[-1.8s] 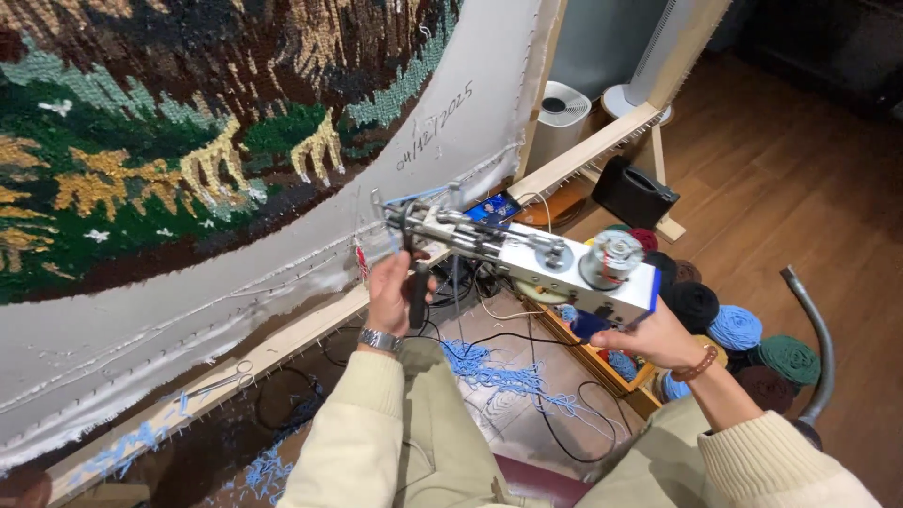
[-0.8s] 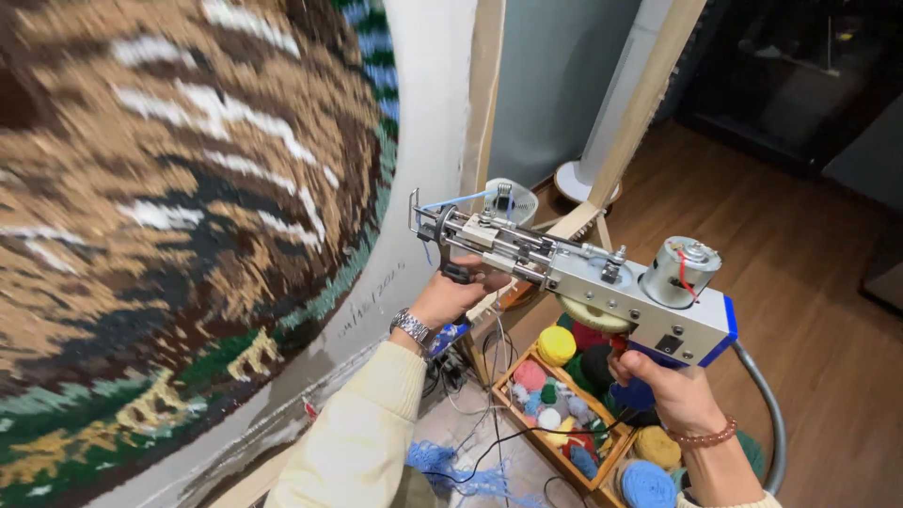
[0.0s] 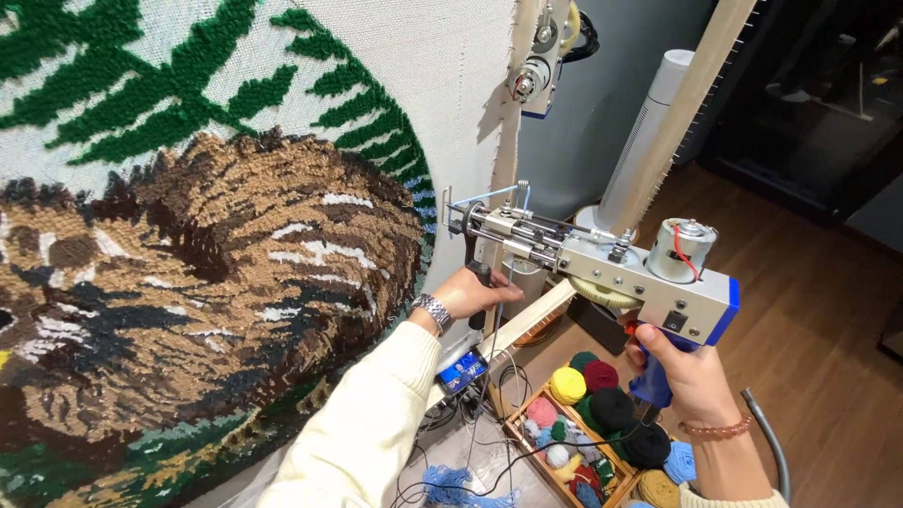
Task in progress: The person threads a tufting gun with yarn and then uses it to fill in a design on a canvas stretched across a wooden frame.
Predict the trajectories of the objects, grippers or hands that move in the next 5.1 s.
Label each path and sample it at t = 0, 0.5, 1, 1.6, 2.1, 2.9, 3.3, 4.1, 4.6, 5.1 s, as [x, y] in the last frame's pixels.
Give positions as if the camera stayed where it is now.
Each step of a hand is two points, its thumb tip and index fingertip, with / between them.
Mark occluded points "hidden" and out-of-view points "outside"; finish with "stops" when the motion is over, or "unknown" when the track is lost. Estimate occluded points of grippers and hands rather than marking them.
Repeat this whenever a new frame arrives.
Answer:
white and blue tufting gun: [604, 268] [593, 258] [578, 243] [565, 233] [538, 224] [516, 229] [521, 234] [568, 248] [543, 233] [531, 220]
left hand: [523, 292]/[521, 291] [515, 280]/[519, 277] [509, 263]/[499, 258] [506, 258]/[500, 245] [493, 230]/[484, 219] [477, 227]/[466, 217] [478, 230]/[472, 221] [503, 263]/[508, 247] [496, 243]/[495, 232] [493, 226]/[486, 214]
right hand: [642, 325]/[644, 304] [628, 311]/[632, 297] [615, 291]/[615, 281] [599, 282]/[601, 280] [547, 271]/[564, 280] [530, 295]/[561, 247] [536, 279]/[553, 293] [593, 302]/[598, 319] [561, 287]/[577, 308] [543, 278]/[575, 232]

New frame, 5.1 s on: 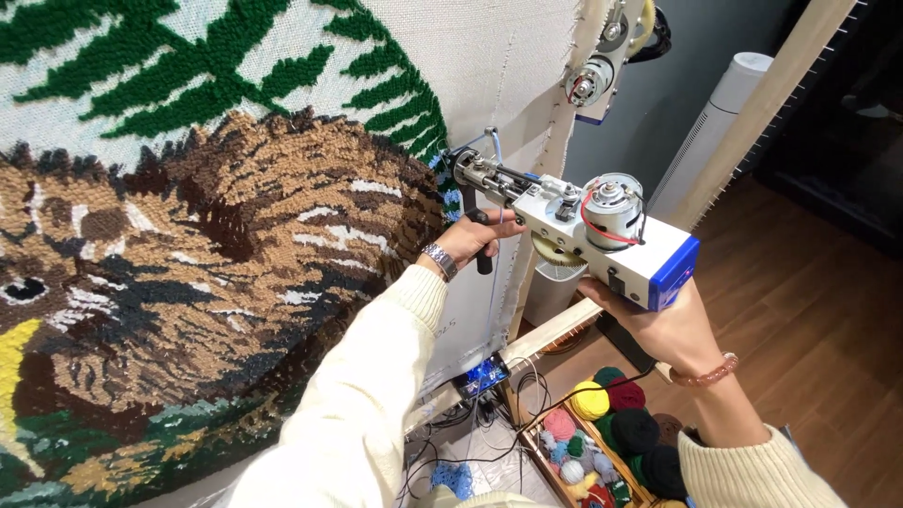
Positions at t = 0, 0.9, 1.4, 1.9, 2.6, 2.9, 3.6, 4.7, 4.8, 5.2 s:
white and blue tufting gun: [564, 226] [616, 232] [658, 219] [667, 234] [614, 258] [612, 251] [575, 228] [612, 235] [625, 240] [612, 249]
left hand: [522, 229]/[516, 216] [530, 248]/[540, 244] [552, 234]/[560, 230] [561, 249]/[561, 245] [538, 274]/[548, 254] [539, 266]/[546, 248] [526, 232]/[520, 220] [533, 240]/[543, 245] [542, 244]/[552, 250] [542, 264]/[553, 250]
right hand: [574, 289]/[613, 242] [644, 286]/[645, 275] [688, 290]/[681, 253] [699, 305]/[688, 283] [648, 317]/[649, 301] [644, 311]/[644, 288] [588, 273]/[609, 310] [642, 294]/[643, 287] [656, 300]/[658, 294] [648, 309]/[649, 295]

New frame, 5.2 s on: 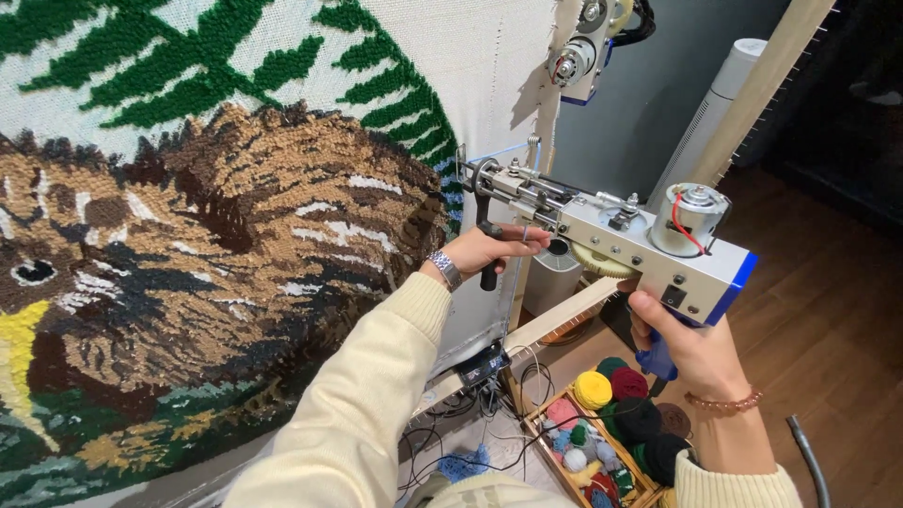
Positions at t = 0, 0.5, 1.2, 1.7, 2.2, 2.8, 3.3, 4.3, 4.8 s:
white and blue tufting gun: [604, 236] [586, 222] [565, 212] [564, 216] [563, 210] [627, 236] [625, 250] [571, 224] [566, 218]
left hand: [535, 251]/[547, 237] [530, 240]/[533, 224] [516, 216]/[511, 206] [511, 211]/[504, 204] [503, 207]/[501, 200] [534, 232]/[547, 234] [539, 256]/[552, 246] [521, 226]/[516, 220] [515, 215]/[507, 213]
right hand: [635, 295]/[638, 282] [608, 274]/[618, 296] [584, 258]/[602, 292] [577, 258]/[593, 297] [569, 253]/[585, 297] [650, 291]/[650, 276] [654, 307]/[652, 294] [595, 275]/[605, 304] [591, 264]/[607, 302]

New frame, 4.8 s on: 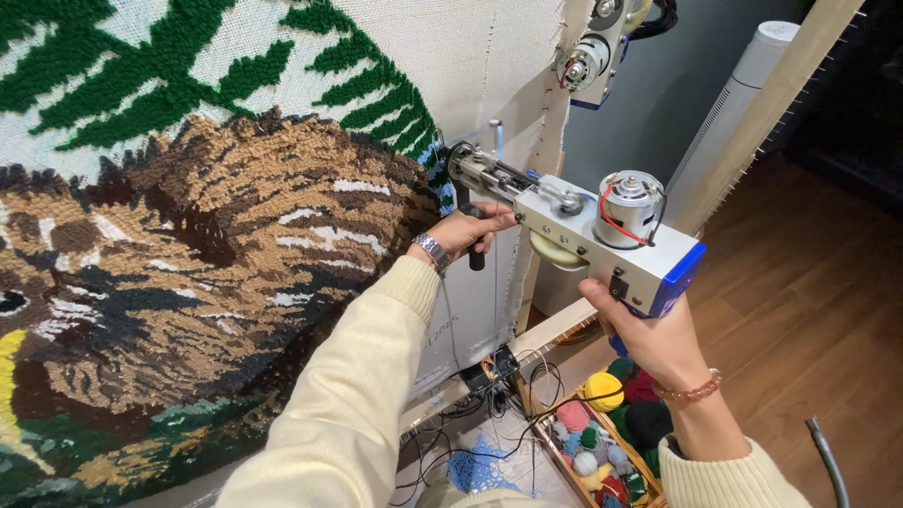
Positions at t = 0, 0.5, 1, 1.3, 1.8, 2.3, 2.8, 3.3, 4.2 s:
white and blue tufting gun: [564, 224] [571, 227] [643, 241] [656, 241] [664, 254] [644, 260] [588, 259] [561, 251] [516, 230]
left hand: [513, 219]/[505, 217] [518, 219]/[512, 216] [543, 235]/[559, 239] [507, 213]/[503, 211] [446, 169]/[449, 166] [472, 222]/[472, 223] [511, 251]/[501, 254] [503, 248]/[494, 244] [471, 218]/[469, 215]
right hand: [590, 279]/[608, 319] [593, 280]/[603, 314] [681, 303]/[673, 283] [693, 314]/[698, 297] [701, 331]/[701, 311] [689, 335]/[684, 303] [633, 330]/[630, 308] [598, 317]/[597, 314] [527, 301]/[537, 326]

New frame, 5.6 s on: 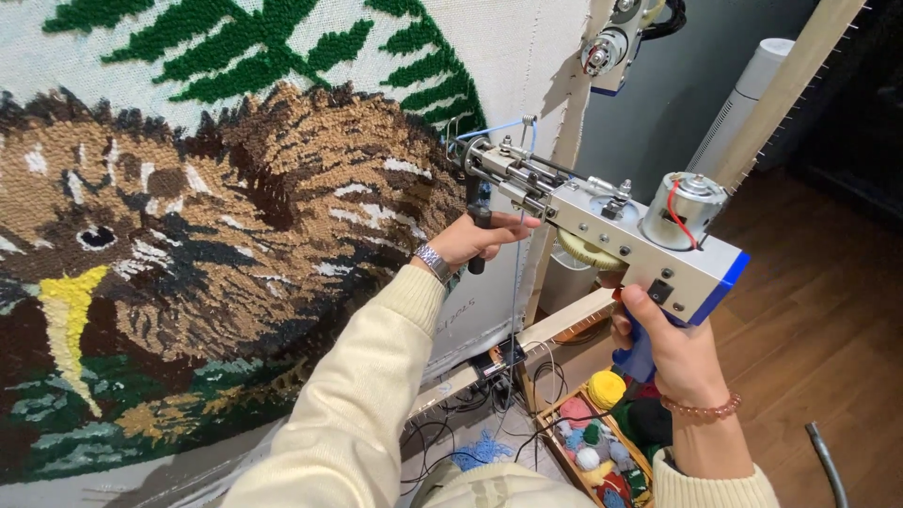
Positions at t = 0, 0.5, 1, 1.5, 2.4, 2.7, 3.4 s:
white and blue tufting gun: [595, 224] [577, 218] [552, 200] [554, 199] [631, 218] [649, 223] [643, 233]
left hand: [522, 234]/[530, 217] [515, 230]/[520, 215] [505, 206]/[499, 201] [509, 194]/[504, 186] [534, 218]/[540, 209] [443, 153]/[432, 140] [430, 147]/[429, 144]
right hand: [628, 286]/[625, 288] [605, 276]/[607, 273] [569, 258]/[577, 285] [570, 253]/[576, 280] [669, 288]/[671, 265] [683, 288]/[682, 279] [676, 300]/[680, 291]

